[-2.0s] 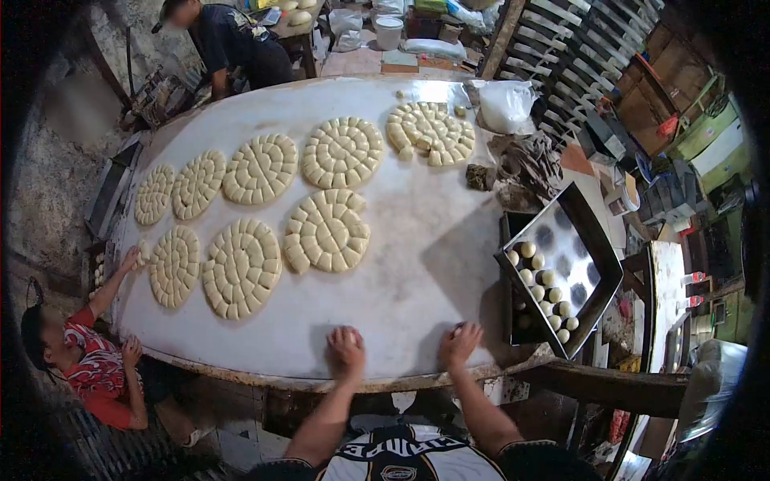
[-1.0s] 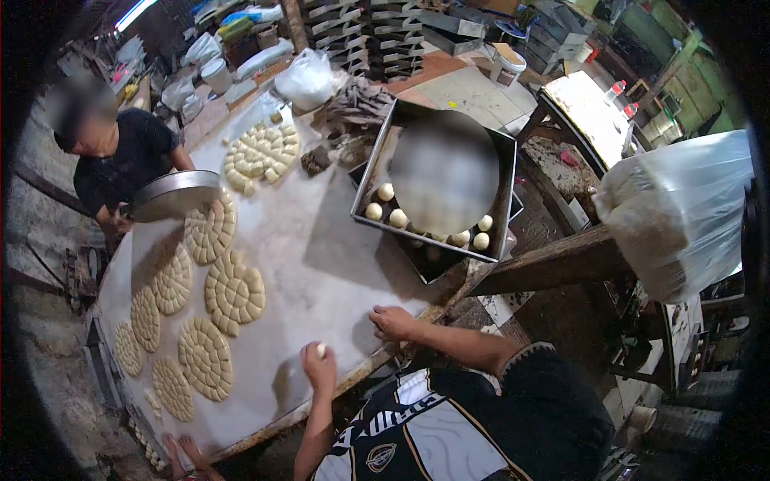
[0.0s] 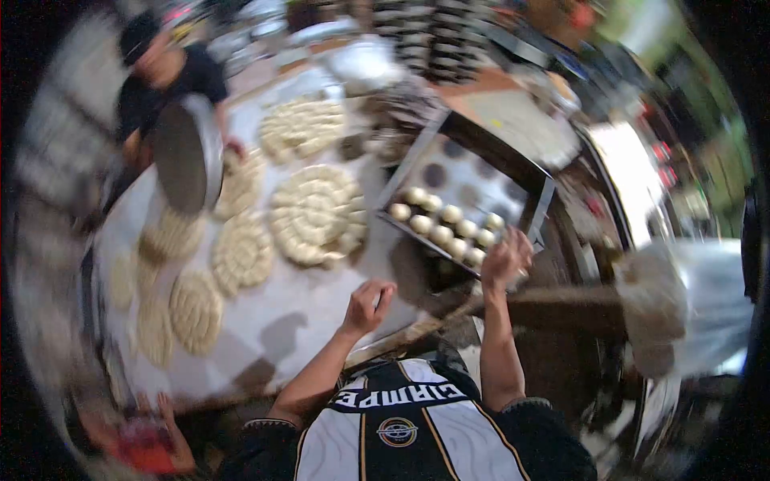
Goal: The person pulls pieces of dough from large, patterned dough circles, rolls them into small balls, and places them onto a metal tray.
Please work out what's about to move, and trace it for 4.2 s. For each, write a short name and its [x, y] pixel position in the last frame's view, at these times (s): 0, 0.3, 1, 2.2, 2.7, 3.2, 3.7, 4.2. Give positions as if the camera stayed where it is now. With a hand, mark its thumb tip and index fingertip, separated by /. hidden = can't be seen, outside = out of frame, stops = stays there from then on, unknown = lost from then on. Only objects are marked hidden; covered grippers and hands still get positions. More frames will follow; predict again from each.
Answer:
small dough ball: [481, 255] [509, 235] stops
small dough ball: hidden hidden [249, 229] [325, 324] [292, 333] [272, 328] [301, 330] [277, 336]
small dough ball: hidden hidden [265, 214] [341, 294] [377, 300] [394, 282] [347, 311] [366, 298]
left hand: [388, 290]/[390, 288] [271, 340]/[273, 337] [246, 390]/[249, 387] [318, 320]/[326, 316] [298, 324]/[295, 323] [280, 319]/[276, 317] [306, 321]/[302, 319] [285, 328]/[282, 327]
right hand: [500, 243]/[508, 227] [287, 299]/[277, 283] [247, 224]/[244, 224] [327, 316]/[330, 304] [362, 303]/[362, 294] [372, 282]/[372, 281] [329, 309]/[328, 300] [348, 301]/[348, 294]

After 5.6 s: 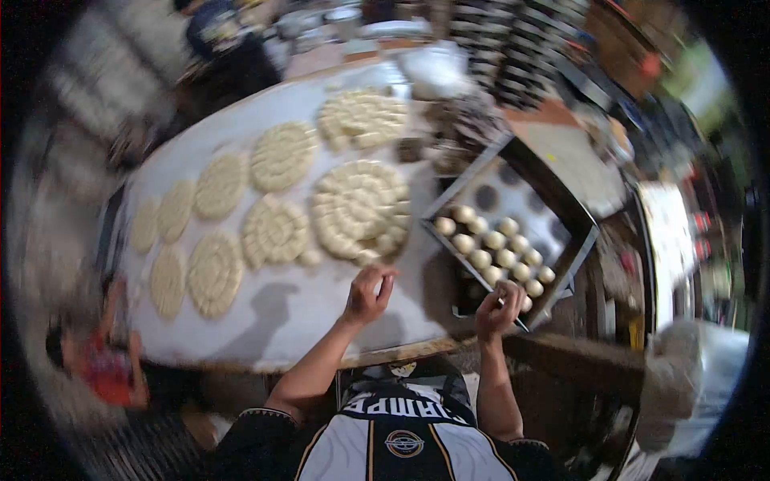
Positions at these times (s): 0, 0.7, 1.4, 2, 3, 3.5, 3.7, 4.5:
small dough ball: hidden [269, 209] [266, 257] [326, 312] [327, 314] [312, 328] [449, 228] [485, 195]
small dough ball: hidden [287, 198] [287, 234] [406, 306] [371, 311] [383, 316] [399, 354] [497, 208]
left hand: [388, 276]/[392, 273] [256, 360]/[257, 357] [243, 289]/[251, 274] [330, 303]/[327, 302] [328, 305]/[327, 304] [316, 329]/[313, 320] [458, 240]/[456, 224] [358, 326]/[356, 308]
right hand: [498, 289]/[499, 284] [259, 215]/[253, 207] [244, 258]/[243, 239] [383, 305]/[386, 294] [345, 306]/[347, 300] [371, 322]/[373, 310] [396, 346]/[396, 351] [456, 243]/[464, 227]

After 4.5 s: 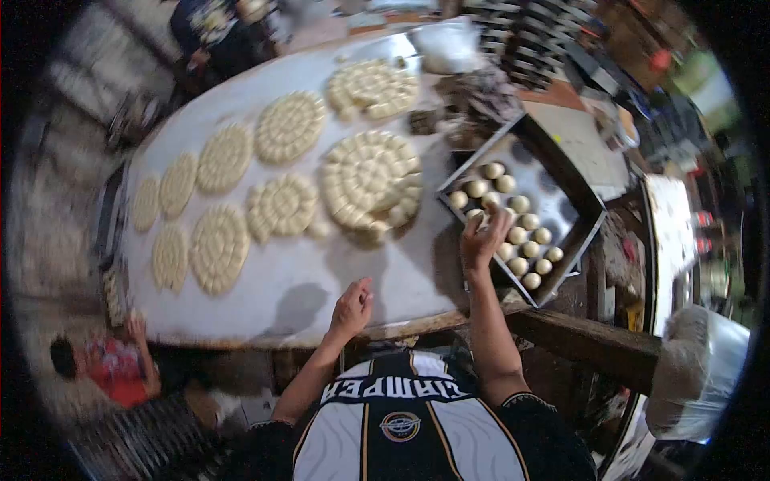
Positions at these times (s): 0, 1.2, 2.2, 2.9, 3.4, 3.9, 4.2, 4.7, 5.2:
small dough ball: hidden hidden hidden [292, 290] [312, 308] [316, 286] [335, 316] [571, 226] [554, 220]
small dough ball: hidden [454, 326] [413, 300] [402, 277] [384, 298] [364, 268] [361, 287] [464, 336] [569, 237]
left hand: [370, 299]/[369, 281] [367, 178]/[363, 172] [373, 186]/[367, 185] [304, 276]/[299, 277] [318, 293]/[316, 296] [329, 283]/[328, 280] [341, 315]/[339, 309] [577, 233]/[575, 222] [557, 211]/[556, 203]
right hand: [472, 217]/[480, 202] [442, 332]/[448, 325] [387, 307]/[387, 295] [392, 281]/[398, 270] [370, 290]/[376, 283] [352, 275]/[354, 265] [354, 299]/[354, 284] [475, 321]/[460, 325] [570, 245]/[583, 239]

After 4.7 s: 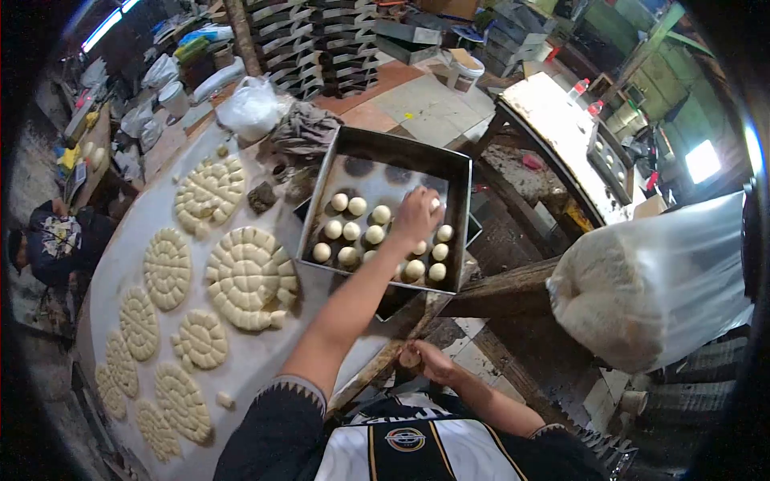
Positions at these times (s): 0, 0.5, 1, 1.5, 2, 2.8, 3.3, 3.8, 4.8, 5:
small dough ball: [410, 357] [448, 209] stops
small dough ball: [187, 365] [187, 365] [187, 365] [192, 355] [272, 380] [270, 400] [282, 386] [246, 395] [374, 214] [390, 185]
small dough ball: [225, 400] [225, 400] [225, 400] [225, 400] [279, 383] [351, 334] [326, 358] [319, 334] [389, 365] [435, 271]
left hand: [443, 207]/[435, 198] [417, 197]/[414, 190] [190, 369]/[183, 374] [192, 367]/[188, 364] [268, 384]/[270, 381] [270, 387]/[265, 388] [281, 378]/[277, 378] [244, 384]/[241, 383] [382, 220]/[371, 207] [398, 189]/[392, 182]
right hand: [405, 343]/[396, 355] [450, 218]/[459, 204] [368, 353]/[353, 349] [355, 373]/[343, 370] [298, 387]/[294, 374] [333, 335]/[333, 327] [311, 360]/[301, 349] [301, 344]/[299, 336] [383, 353]/[376, 363] [425, 271]/[436, 257]

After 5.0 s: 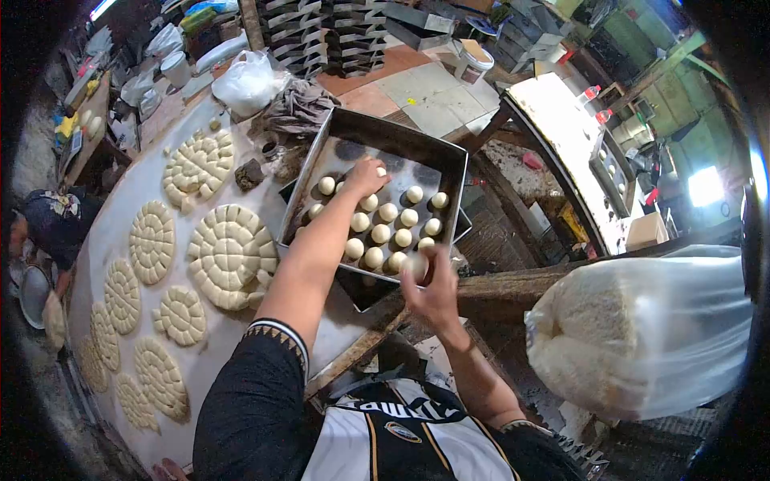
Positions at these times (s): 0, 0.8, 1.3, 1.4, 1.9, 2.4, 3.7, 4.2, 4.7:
small dough ball: [416, 267] [396, 185] stops
small dough ball: [158, 315] [161, 327] [169, 317] [170, 328] [243, 356] [259, 372] [243, 396] [278, 297] [336, 162]
small dough ball: [153, 321] [153, 321] [165, 322] [168, 329] [255, 361] [309, 329] [307, 342] [323, 365] [404, 217]
left hand: [388, 177]/[383, 169] [155, 333]/[152, 331] [161, 321]/[155, 323] [159, 330]/[156, 333] [230, 373]/[221, 364] [249, 368]/[246, 368] [233, 390]/[231, 390] [283, 305]/[273, 293] [341, 164]/[330, 147]
right hand: [404, 268]/[418, 254] [331, 343]/[318, 338] [321, 367]/[311, 360] [313, 365]/[303, 360] [248, 371]/[245, 360] [297, 330]/[287, 317] [292, 346]/[290, 341] [309, 373]/[319, 374] [390, 227]/[408, 201]

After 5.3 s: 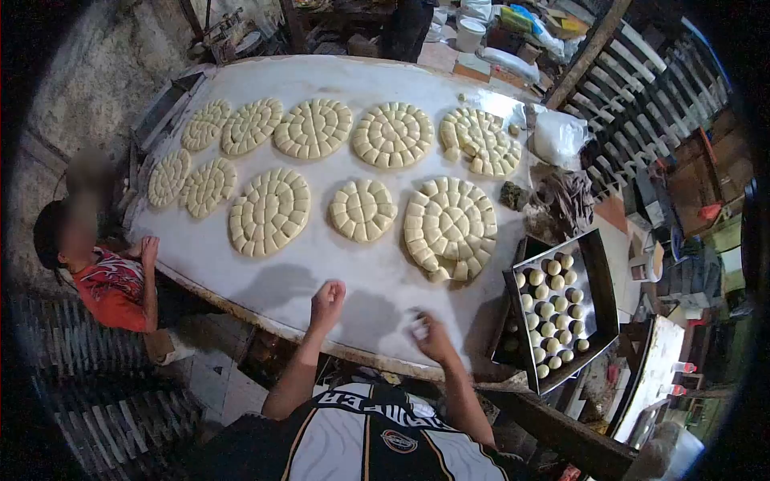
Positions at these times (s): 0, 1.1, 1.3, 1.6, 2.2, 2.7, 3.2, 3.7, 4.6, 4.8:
small dough ball: [373, 231] [380, 302] [386, 321] [350, 277] [376, 317] [342, 297] [313, 290] [340, 309] [356, 318] [544, 296]
small dough ball: [384, 222] [393, 303] [393, 316] [447, 334] [428, 330] [437, 315] [431, 319] [383, 318] [421, 334] [449, 376]
small dough piece: hidden [394, 299] [395, 306] [448, 288] [387, 249] stops
left hand: [343, 286]/[342, 288] [342, 301]/[348, 300] [380, 303]/[391, 307] [344, 264]/[343, 269] [371, 308]/[370, 308] [353, 296]/[350, 294] [333, 287]/[330, 285] [350, 299]/[347, 298] [370, 321]/[368, 312] [541, 306]/[551, 290]
right hand: [409, 331]/[414, 316] [389, 296]/[394, 292] [391, 316]/[390, 300] [457, 321]/[462, 305] [429, 323]/[429, 312] [427, 316]/[437, 305] [423, 307]/[429, 302] [383, 310]/[386, 304] [404, 338]/[409, 329] [435, 373]/[430, 372]

